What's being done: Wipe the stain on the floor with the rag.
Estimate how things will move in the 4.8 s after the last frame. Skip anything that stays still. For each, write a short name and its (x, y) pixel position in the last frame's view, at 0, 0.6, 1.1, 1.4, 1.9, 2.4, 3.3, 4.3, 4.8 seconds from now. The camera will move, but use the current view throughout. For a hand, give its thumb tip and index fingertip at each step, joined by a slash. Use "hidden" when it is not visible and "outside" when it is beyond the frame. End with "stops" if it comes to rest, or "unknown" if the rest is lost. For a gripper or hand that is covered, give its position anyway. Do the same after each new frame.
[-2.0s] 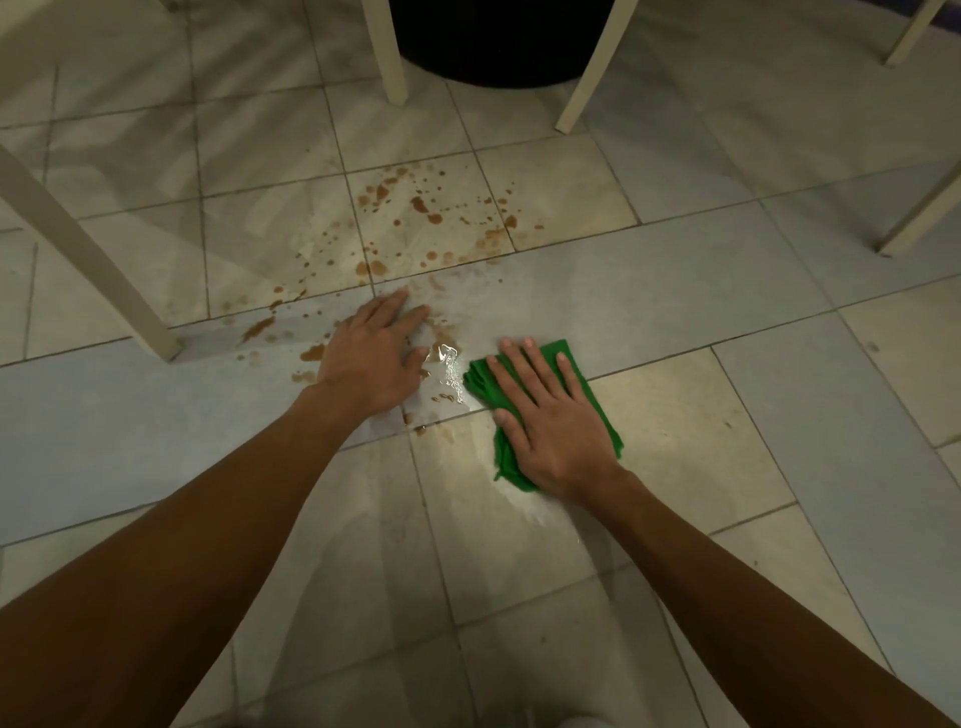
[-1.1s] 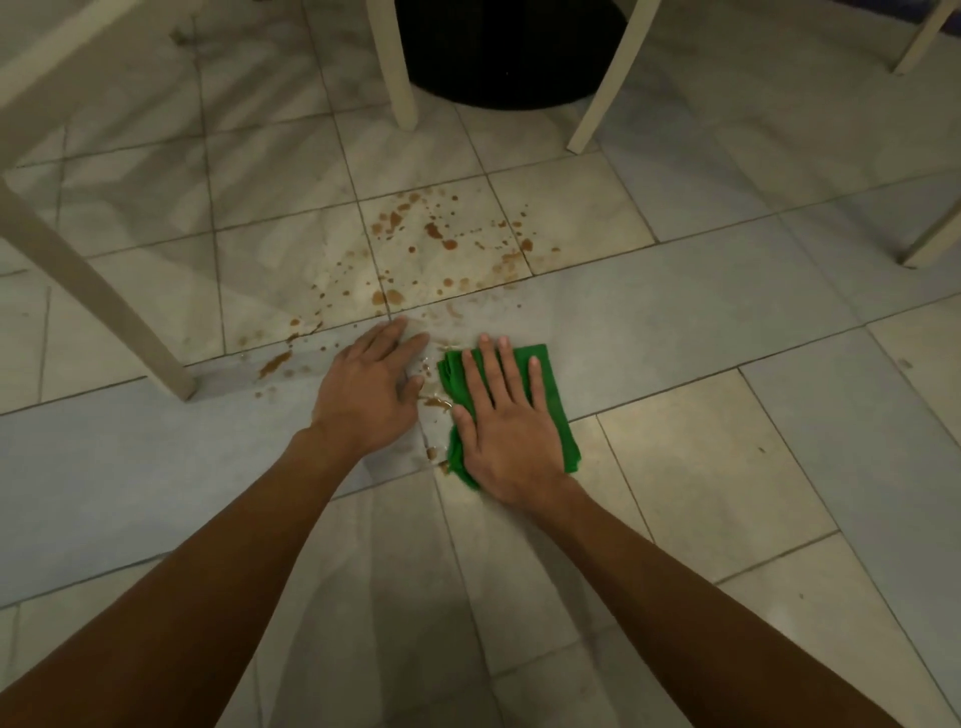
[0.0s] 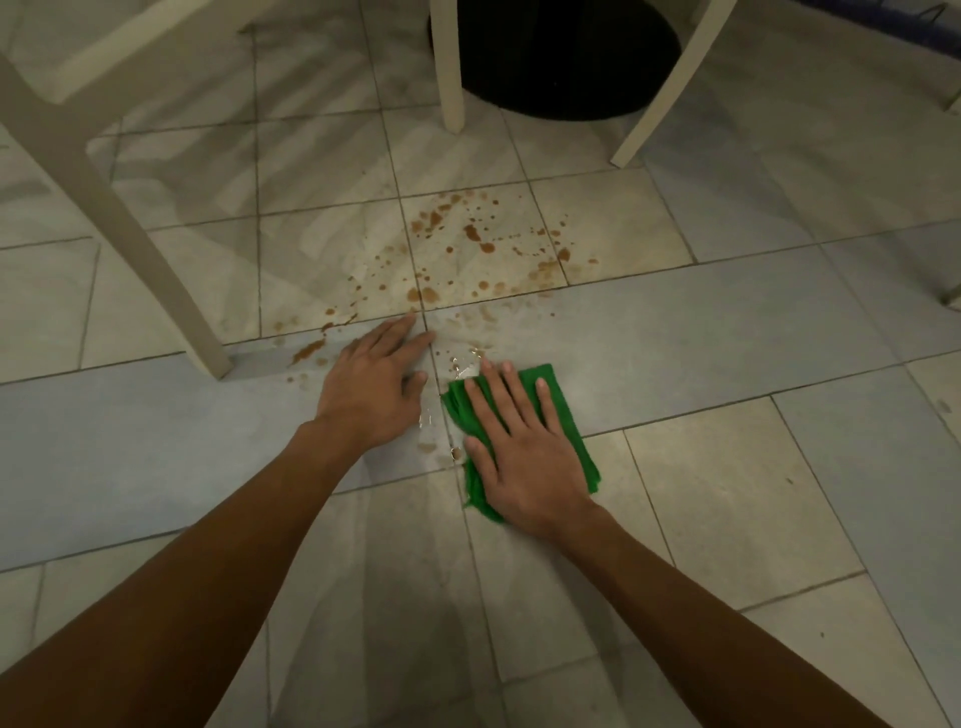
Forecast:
green rag: (520, 440) (510, 420) (510, 420) (510, 422) (476, 408) (457, 413) (436, 415) (431, 413) (431, 395)
left hand: (423, 371)/(426, 327) (420, 368)/(423, 326) (535, 402)/(525, 360) (552, 417)/(523, 363) (518, 400)/(499, 349) (504, 412)/(490, 355) (475, 394)/(440, 351) (475, 405)/(459, 349) (477, 389)/(459, 334)
right hand: (472, 434)/(479, 376) (466, 415)/(478, 356) (596, 389)/(615, 336) (593, 359)/(613, 312) (569, 354)/(585, 310) stops

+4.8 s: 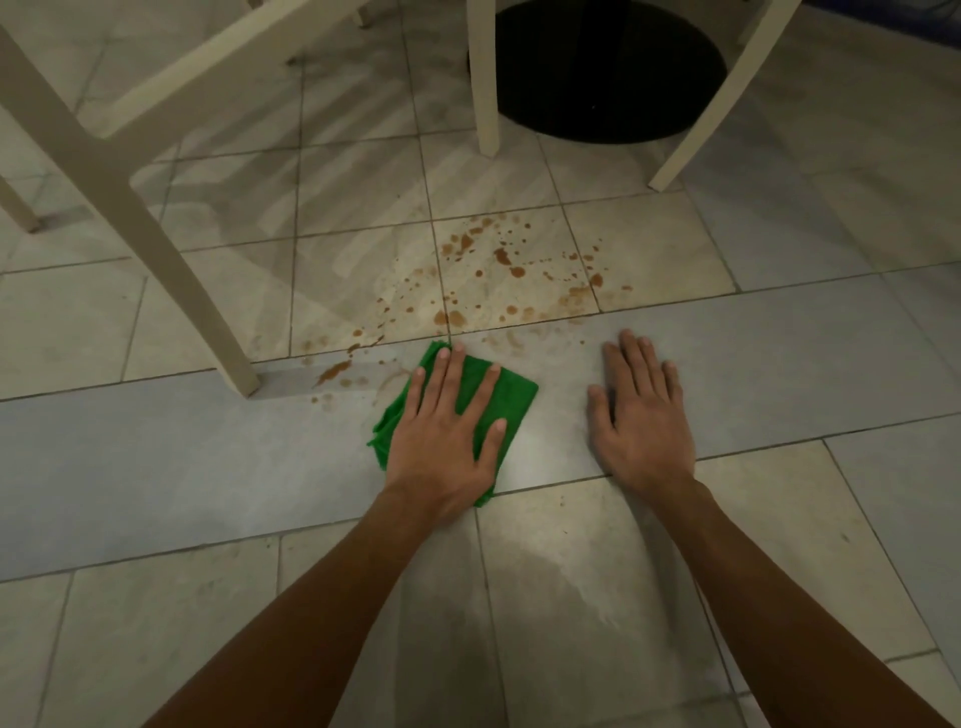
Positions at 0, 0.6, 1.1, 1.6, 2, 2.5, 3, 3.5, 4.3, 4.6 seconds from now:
green rag: (455, 422) (454, 396) (476, 392) (482, 394) (431, 425) (407, 429) (407, 428) (394, 418) (386, 418) (377, 405)
left hand: (502, 418)/(486, 360) (509, 381)/(474, 334) (530, 395)/(510, 336) (536, 399)/(523, 341) (481, 432)/(468, 370) (458, 432)/(444, 374) (459, 433)/(448, 374) (446, 406)/(410, 358) (437, 421)/(415, 364) (431, 400)/(407, 346)
right hand: (598, 384)/(617, 339) (608, 375)/(631, 331) (608, 375)/(630, 332) (610, 375)/(632, 332) (598, 374)/(625, 328) (573, 375)/(598, 330) stops

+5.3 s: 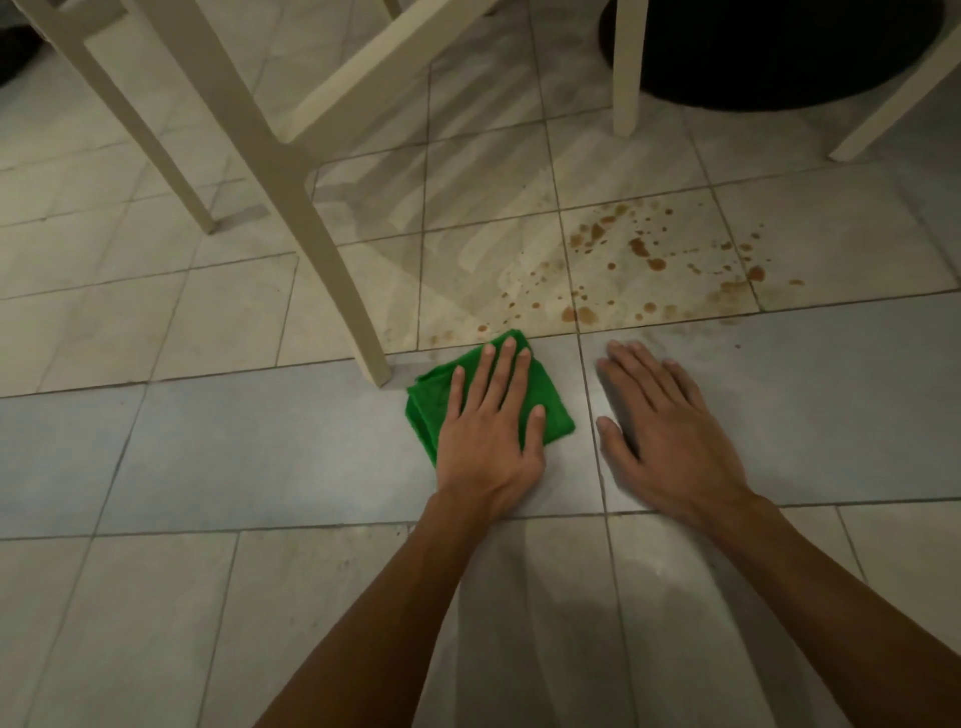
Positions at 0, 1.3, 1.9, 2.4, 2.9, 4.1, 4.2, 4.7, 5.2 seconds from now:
green rag: (490, 402) (468, 383) (470, 376) (456, 370) (449, 368) (473, 357) (481, 357) (478, 347) (461, 379)
left hand: (539, 406)/(518, 348) (520, 380)/(498, 327) (523, 367)/(492, 317) (503, 360)/(473, 312) (488, 347)/(456, 307) (521, 344)/(499, 300) (533, 350)/(514, 302) (530, 338)/(508, 291) (506, 356)/(479, 315)

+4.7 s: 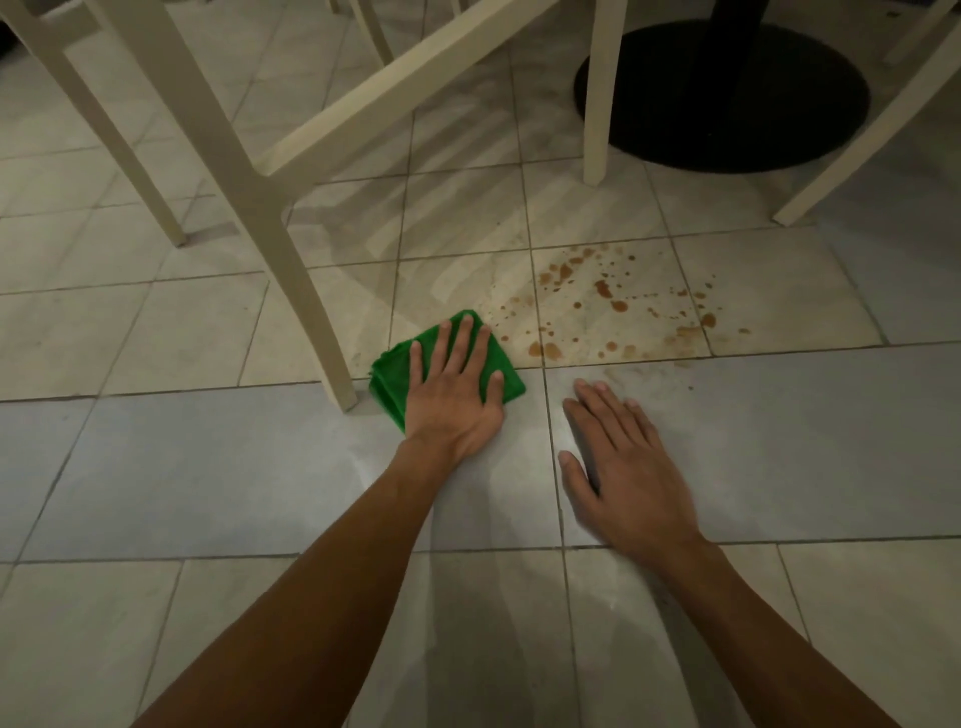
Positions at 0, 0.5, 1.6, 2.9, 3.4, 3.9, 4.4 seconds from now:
green rag: (446, 377) (428, 408) (437, 368) (455, 362) (448, 354) (449, 361) (453, 369)
left hand: (497, 371)/(479, 323) (473, 387)/(449, 346) (490, 348)/(464, 307) (508, 351)/(488, 307) (498, 341)/(480, 299) (495, 354)/(481, 309) (499, 366)/(488, 318)
right hand: (565, 449)/(574, 395) (580, 443)/(589, 386) (636, 437)/(647, 387) stops

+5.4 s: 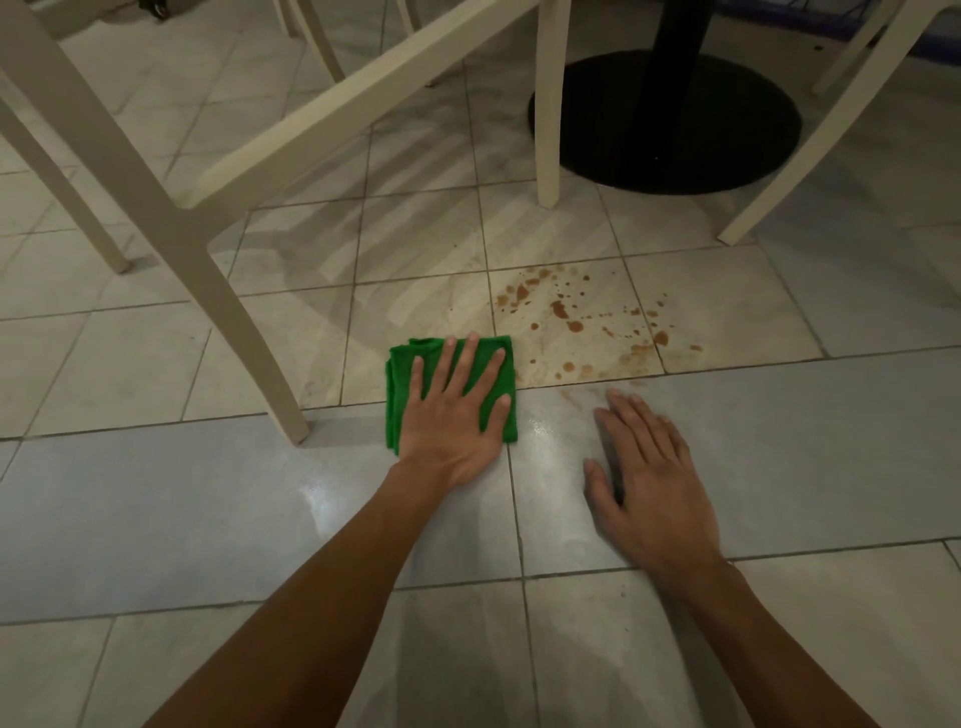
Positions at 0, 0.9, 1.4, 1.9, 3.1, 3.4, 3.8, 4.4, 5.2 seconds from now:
green rag: (452, 393) (439, 395) (419, 395) (425, 407) (452, 402) (492, 414) (487, 400) (500, 408) (520, 415)
left hand: (503, 395)/(492, 346) (490, 388)/(476, 340) (470, 390)/(458, 343) (472, 406)/(464, 356) (506, 401)/(496, 351) (548, 427)/(545, 373) (548, 403)/(536, 350) (545, 401)/(525, 351) (585, 417)/(573, 363)
right hand: (593, 460)/(604, 408) (594, 458)/(605, 408) (595, 458)/(606, 408) (593, 458)/(604, 407) (594, 459)/(606, 406) (593, 459)/(607, 405) (600, 454)/(612, 401) (670, 450)/(686, 402) (675, 452)/(691, 404)

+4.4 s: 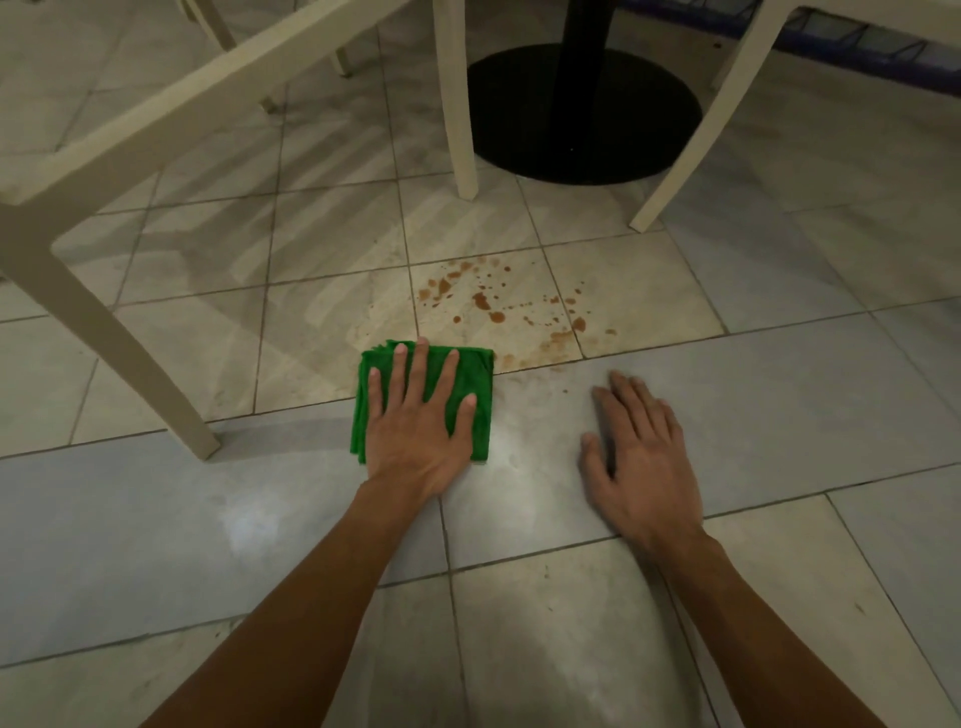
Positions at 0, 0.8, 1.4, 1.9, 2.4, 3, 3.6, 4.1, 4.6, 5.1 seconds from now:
green rag: (423, 402) (444, 408) (464, 406) (465, 410) (479, 418) (480, 434) (521, 438) (518, 436) (635, 466) (623, 452)
left hand: (467, 392)/(447, 344) (507, 405)/(494, 353) (521, 415)/(515, 363) (522, 418)/(512, 365) (538, 427)/(529, 372) (532, 447)/(531, 390) (567, 440)/(557, 386) (429, 402)/(426, 378) (479, 400)/(479, 365) (477, 385)/(469, 353)
right hand: (588, 432)/(603, 384) (592, 433)/(607, 385) (594, 431)/(607, 385) (592, 433)/(607, 386) (593, 432)/(607, 386) (592, 433)/(605, 386) (622, 437)/(633, 388) (486, 433)/(491, 388) (600, 462)/(628, 410) (584, 457)/(594, 397)

